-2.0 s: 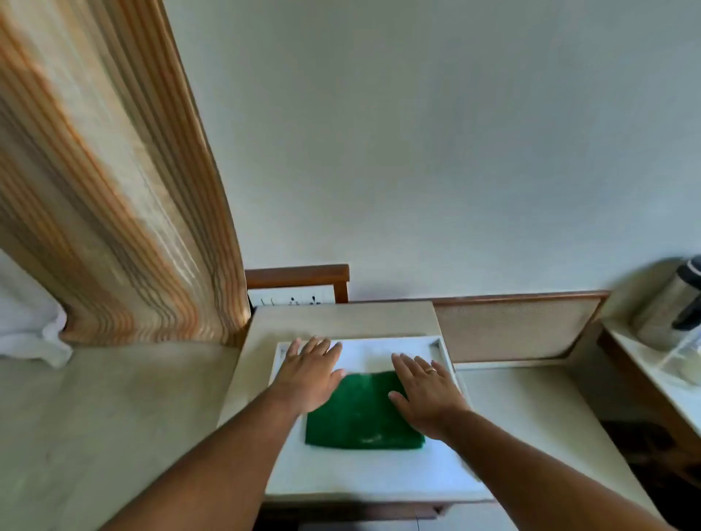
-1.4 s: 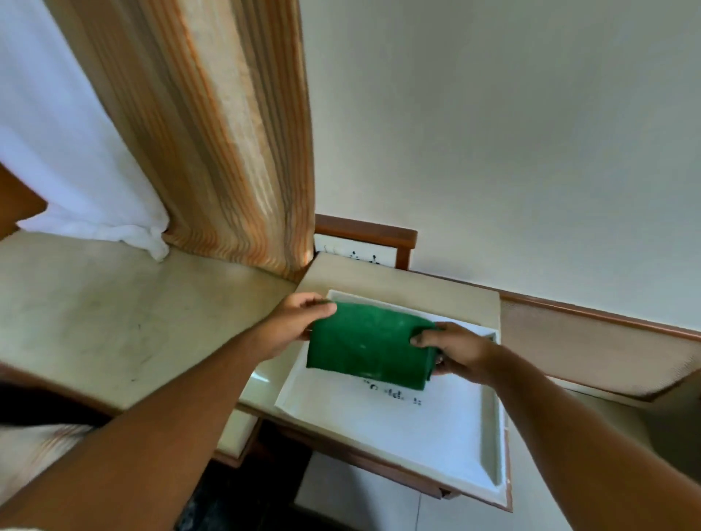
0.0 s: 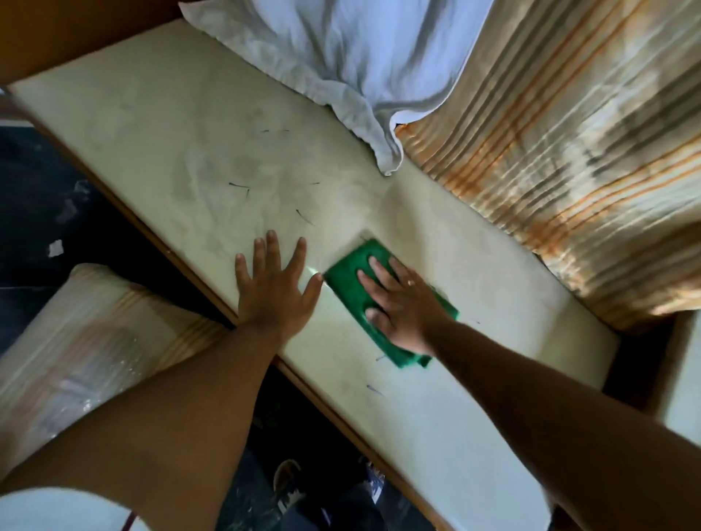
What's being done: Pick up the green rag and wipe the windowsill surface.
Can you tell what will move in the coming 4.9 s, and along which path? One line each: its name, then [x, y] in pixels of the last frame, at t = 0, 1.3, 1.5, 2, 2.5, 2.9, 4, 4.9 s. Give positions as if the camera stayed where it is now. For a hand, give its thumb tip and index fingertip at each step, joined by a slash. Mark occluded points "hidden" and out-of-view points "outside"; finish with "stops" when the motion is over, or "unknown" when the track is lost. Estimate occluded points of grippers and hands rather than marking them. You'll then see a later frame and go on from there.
green rag: [390, 301] [438, 361] [415, 379] [395, 269] [383, 263] [267, 275] [255, 220] [289, 130]
left hand: [317, 275]/[298, 241] [312, 276]/[294, 242] [312, 276]/[295, 242] [292, 239]/[273, 207] [208, 167]/[188, 143] [208, 168]/[187, 143] [203, 165]/[186, 144] [172, 149]/[146, 125]
right hand: [369, 307]/[366, 269] [405, 369]/[413, 324] [394, 394]/[385, 348] [364, 262]/[381, 235] [358, 256]/[373, 243] [238, 298]/[246, 260] [230, 232]/[232, 204] [271, 120]/[278, 98]

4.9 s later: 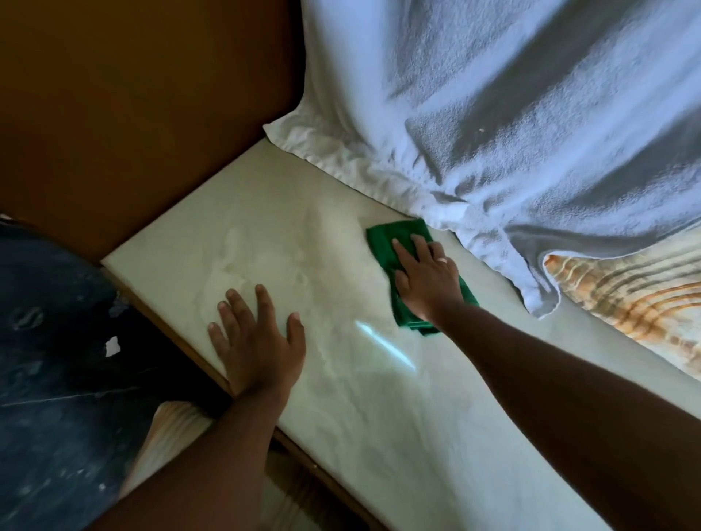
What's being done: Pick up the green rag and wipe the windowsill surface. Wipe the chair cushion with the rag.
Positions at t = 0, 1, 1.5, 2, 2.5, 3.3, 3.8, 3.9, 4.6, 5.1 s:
green rag: [418, 276] [661, 471] [456, 487] [438, 530] outside [177, 518] outside outside [203, 508] outside
left hand: [292, 319]/[256, 290] [292, 321]/[257, 292] [348, 362]/[324, 346] [381, 527]/[377, 505] outside outside outside outside outside outside
right hand: [396, 266]/[396, 234] [626, 444]/[664, 428] [497, 505]/[512, 453] outside/[470, 504] outside outside/[144, 530] outside outside outside/[170, 524] outside

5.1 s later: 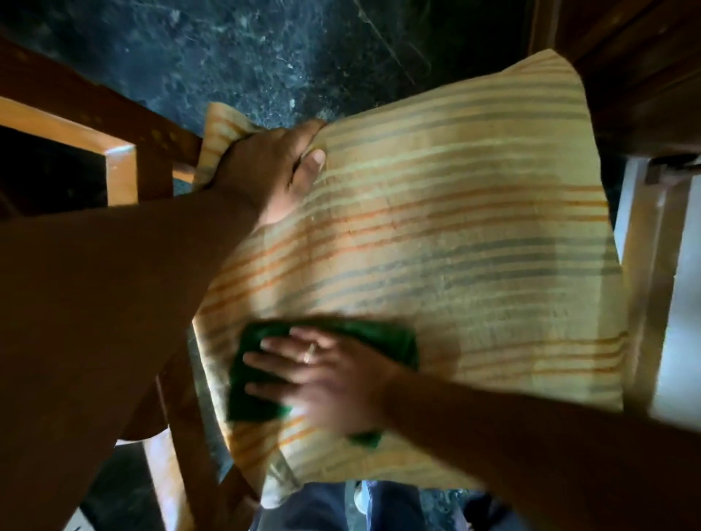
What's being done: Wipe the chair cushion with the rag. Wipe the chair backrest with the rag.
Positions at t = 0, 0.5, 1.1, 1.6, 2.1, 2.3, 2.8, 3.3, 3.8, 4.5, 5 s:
green rag: [323, 376] [443, 365] [358, 239] [397, 140] [372, 283] [356, 222] [517, 170] [531, 191] [417, 445] outside hidden
left hand: [322, 150]/[324, 114] [287, 253]/[249, 204] [290, 296]/[260, 248] [290, 291]/[260, 245] [289, 291]/[259, 246] [289, 292]/[257, 245] [290, 295]/[257, 241] [291, 294]/[259, 243] [295, 300]/[264, 247] outside unknown
right hand: [293, 398]/[258, 376] [397, 382]/[386, 325] [310, 248]/[303, 194] [339, 108]/[351, 62] [323, 298]/[307, 244] [307, 231]/[314, 173] [467, 163]/[496, 105] [484, 178]/[509, 123] [384, 493]/[359, 439] outside unknown

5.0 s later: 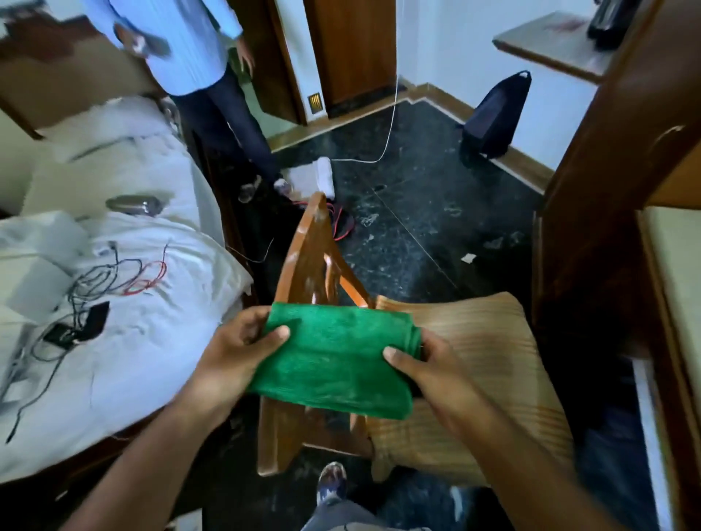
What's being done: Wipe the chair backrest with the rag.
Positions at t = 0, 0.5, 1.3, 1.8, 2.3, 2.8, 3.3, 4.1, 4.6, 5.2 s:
green rag: [336, 359] [278, 322] [266, 383] [281, 330] [298, 288] [281, 302] [307, 231] [296, 258] [306, 230] [302, 224]
left hand: [286, 334]/[290, 318] [321, 235]/[314, 201] [318, 232]/[314, 206] [324, 236]/[318, 216] [363, 191]/[372, 170] [363, 192]/[373, 173] [348, 173]/[365, 165] [317, 273]/[317, 279] [327, 246]/[316, 244] [310, 234]/[315, 234]
right hand: [382, 353]/[386, 338] [264, 317]/[298, 297] [246, 389]/[291, 339] [280, 303]/[311, 291] [329, 193]/[340, 176] [273, 292]/[308, 267] [292, 226]/[322, 221] [319, 265]/[344, 282] [320, 258]/[353, 273] [311, 273]/[346, 274]

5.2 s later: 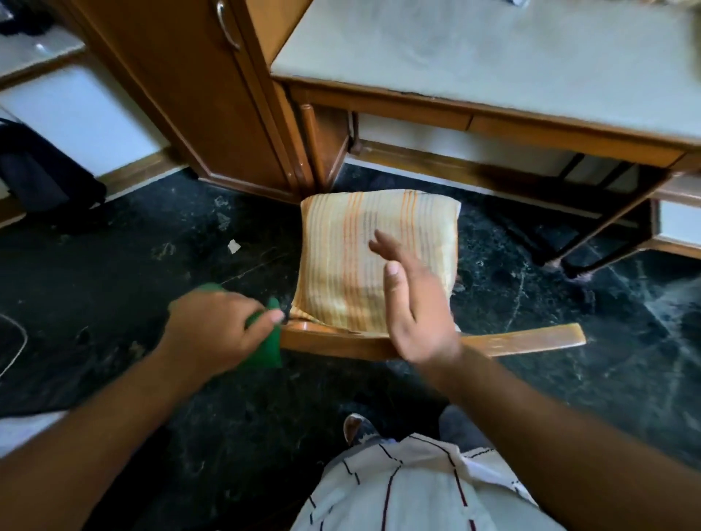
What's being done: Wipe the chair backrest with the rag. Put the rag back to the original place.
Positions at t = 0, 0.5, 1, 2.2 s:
green rag: [243, 333] [536, 342] [537, 325] outside
left hand: [278, 309]/[255, 323] [572, 286]/[529, 324] [563, 296]/[527, 302] outside
right hand: [388, 260]/[377, 234] [673, 261]/[629, 259] [577, 321]/[553, 322] outside

